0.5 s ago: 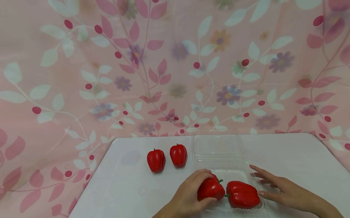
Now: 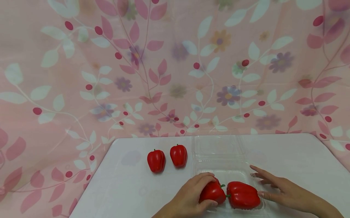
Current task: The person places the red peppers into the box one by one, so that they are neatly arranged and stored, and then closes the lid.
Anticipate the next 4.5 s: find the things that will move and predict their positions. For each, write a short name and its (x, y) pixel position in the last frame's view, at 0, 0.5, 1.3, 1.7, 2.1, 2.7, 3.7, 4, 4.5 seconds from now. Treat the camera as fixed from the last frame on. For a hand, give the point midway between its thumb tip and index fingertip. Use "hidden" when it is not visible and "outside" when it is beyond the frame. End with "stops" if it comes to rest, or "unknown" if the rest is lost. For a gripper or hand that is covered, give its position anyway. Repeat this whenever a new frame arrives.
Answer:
left hand: (216, 195) (218, 198) (218, 199) (219, 200) (219, 198) (216, 195) (198, 178) (192, 176) (186, 173)

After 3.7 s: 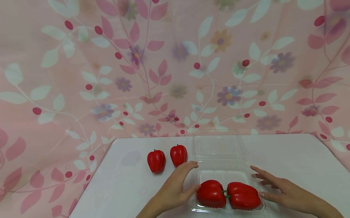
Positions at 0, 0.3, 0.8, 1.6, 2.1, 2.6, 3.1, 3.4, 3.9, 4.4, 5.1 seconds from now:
left hand: (198, 178) (193, 176) (186, 173) (177, 168) (169, 166) (164, 164) (160, 162) (158, 161) (155, 160) (153, 159) (151, 159)

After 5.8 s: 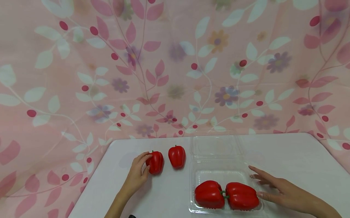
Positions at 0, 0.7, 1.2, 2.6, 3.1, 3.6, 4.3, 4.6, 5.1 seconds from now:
left hand: (149, 163) (151, 164) (152, 164) (151, 166) (152, 166) (152, 167) (150, 168) (151, 166) (156, 166)

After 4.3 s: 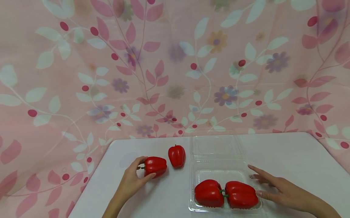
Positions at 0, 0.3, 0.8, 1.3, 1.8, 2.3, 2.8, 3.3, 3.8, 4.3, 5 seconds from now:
red bell pepper: (155, 167) (156, 165) (161, 165) (168, 164) (175, 165) (182, 165) (190, 165) (195, 166) (201, 166) (207, 167) (215, 166)
left hand: (150, 167) (151, 166) (155, 166) (164, 165) (171, 165) (178, 166) (185, 166) (191, 167) (197, 167) (204, 168) (211, 168)

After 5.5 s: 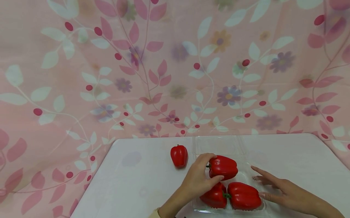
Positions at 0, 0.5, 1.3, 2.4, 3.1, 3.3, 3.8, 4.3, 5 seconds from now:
red bell pepper: (223, 168) (229, 168) (234, 169) (239, 172) stops
left hand: (220, 168) (225, 169) (231, 170) (235, 174) (236, 179) (237, 180) (238, 179) (237, 179) (231, 175)

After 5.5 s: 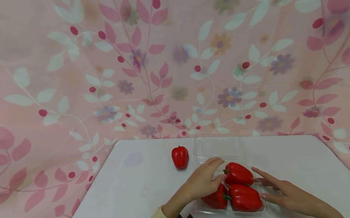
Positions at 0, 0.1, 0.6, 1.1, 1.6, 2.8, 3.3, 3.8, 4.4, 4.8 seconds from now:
left hand: (225, 172) (224, 170) (217, 165) (213, 162) (206, 160) (188, 152) (185, 153) (183, 152) (182, 153) (180, 154)

